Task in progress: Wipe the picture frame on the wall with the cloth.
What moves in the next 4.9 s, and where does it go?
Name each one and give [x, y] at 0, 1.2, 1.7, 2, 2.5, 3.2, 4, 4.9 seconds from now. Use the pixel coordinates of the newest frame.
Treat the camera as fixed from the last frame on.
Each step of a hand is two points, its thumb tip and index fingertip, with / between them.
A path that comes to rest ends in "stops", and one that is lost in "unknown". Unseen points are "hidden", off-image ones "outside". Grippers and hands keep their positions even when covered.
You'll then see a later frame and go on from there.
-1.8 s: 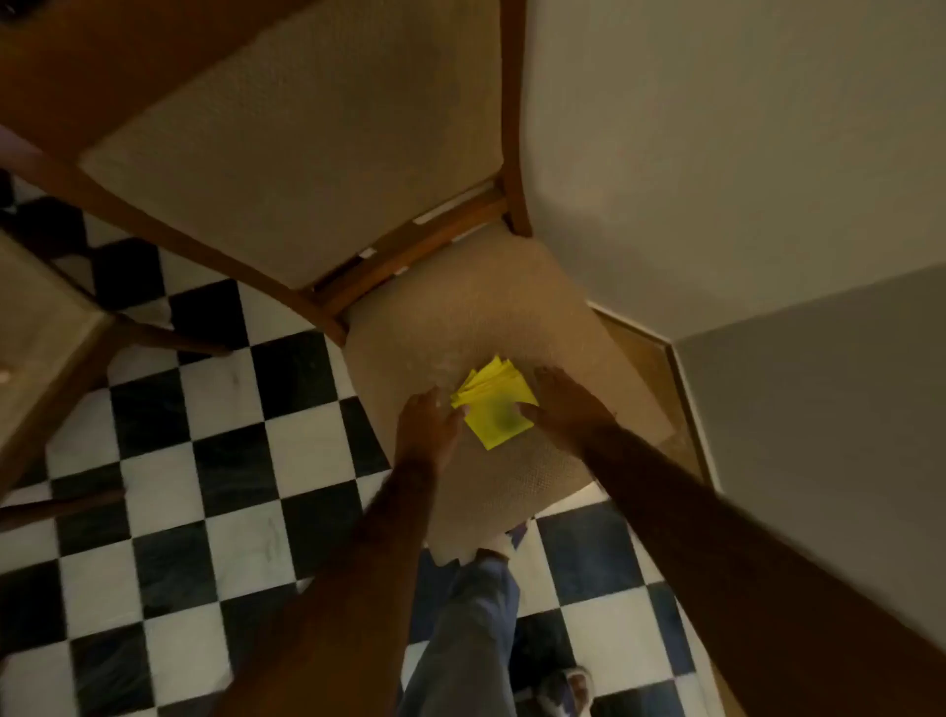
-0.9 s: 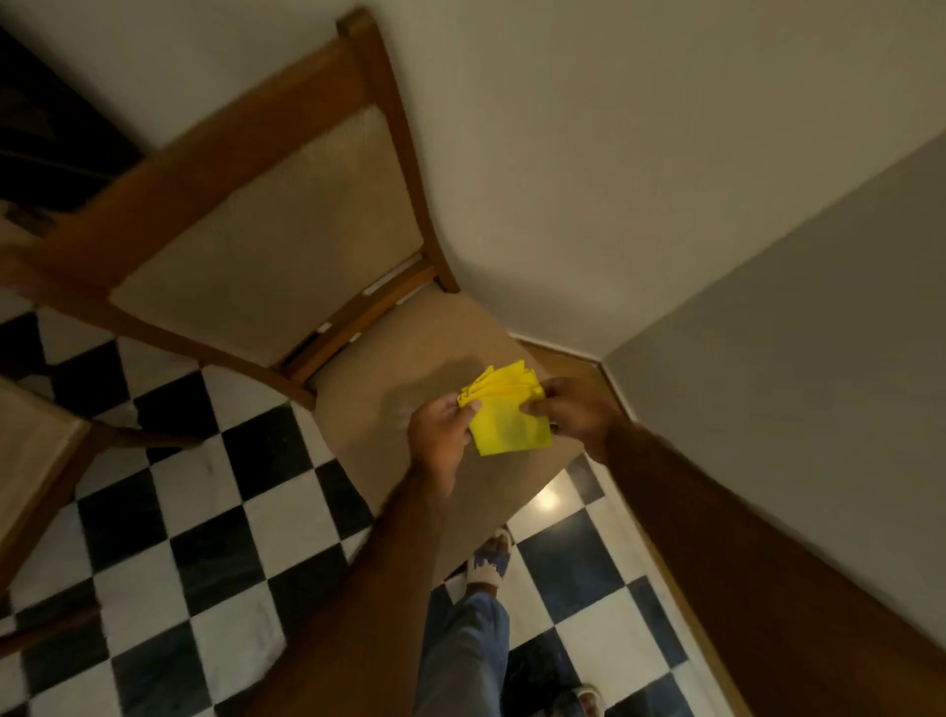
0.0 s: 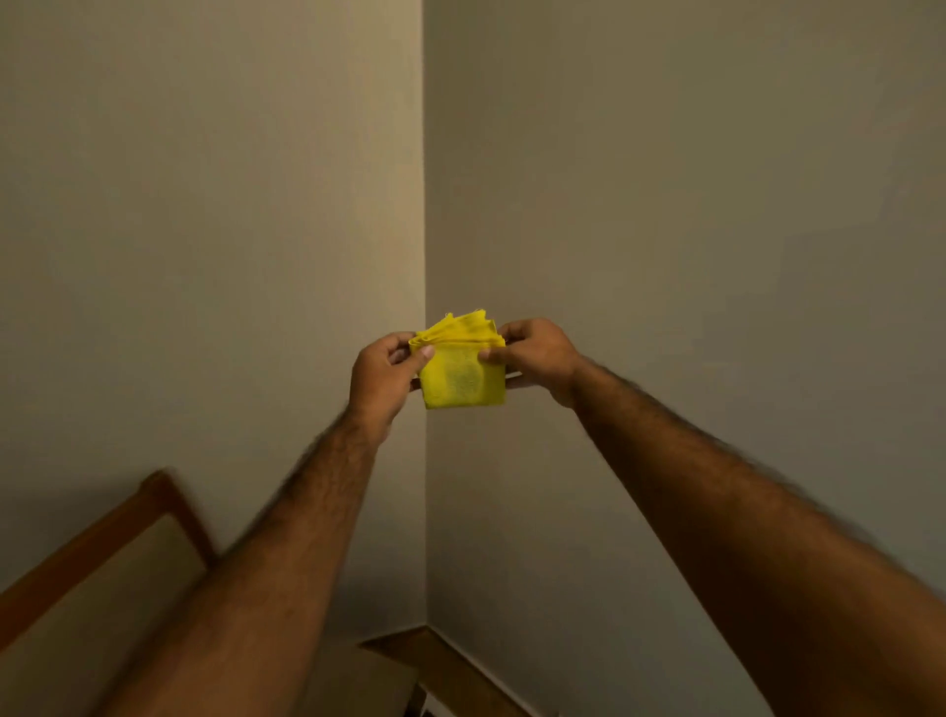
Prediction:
folded yellow cloth: [461, 362] outside outside outside outside outside outside outside
left hand: [427, 355]/[424, 344] outside outside outside outside outside outside outside

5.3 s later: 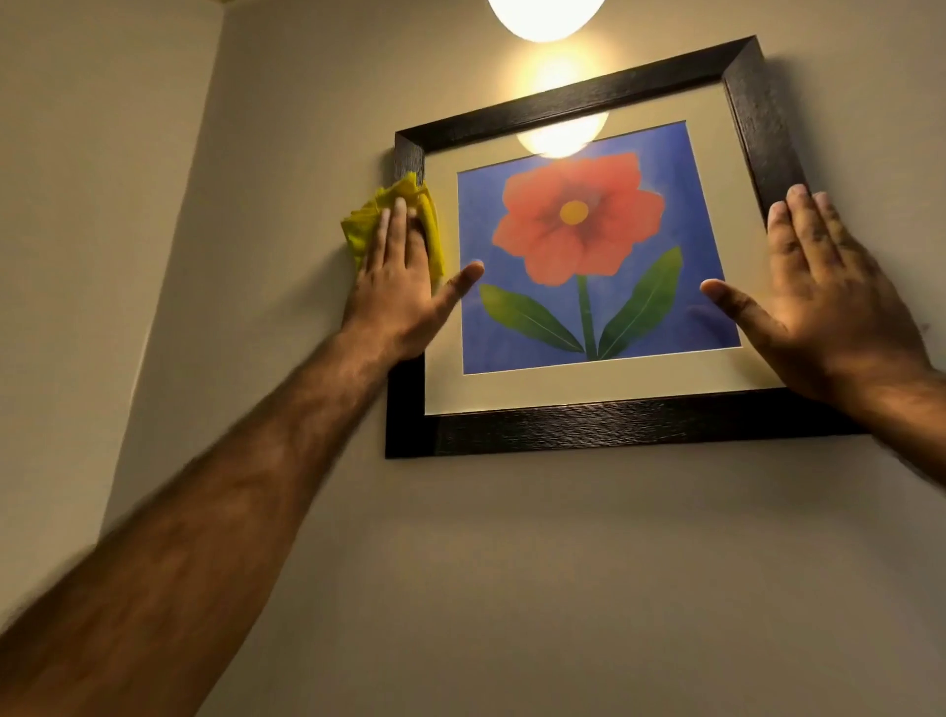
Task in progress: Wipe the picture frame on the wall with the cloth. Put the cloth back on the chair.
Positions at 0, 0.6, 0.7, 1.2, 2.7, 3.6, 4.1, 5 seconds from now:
folded yellow cloth: [393, 225] [387, 371] [389, 292] [389, 313] [390, 388] outside hidden hidden
left hand: [475, 275]/[408, 222] [468, 422]/[404, 341] [466, 336]/[402, 276] [467, 376]/[405, 307] [385, 373]/[364, 364] outside unknown
right hand: [717, 283]/[792, 201] [717, 282]/[792, 205] [716, 284]/[791, 205] [716, 283]/[791, 205] [722, 276]/[794, 203] outside unknown

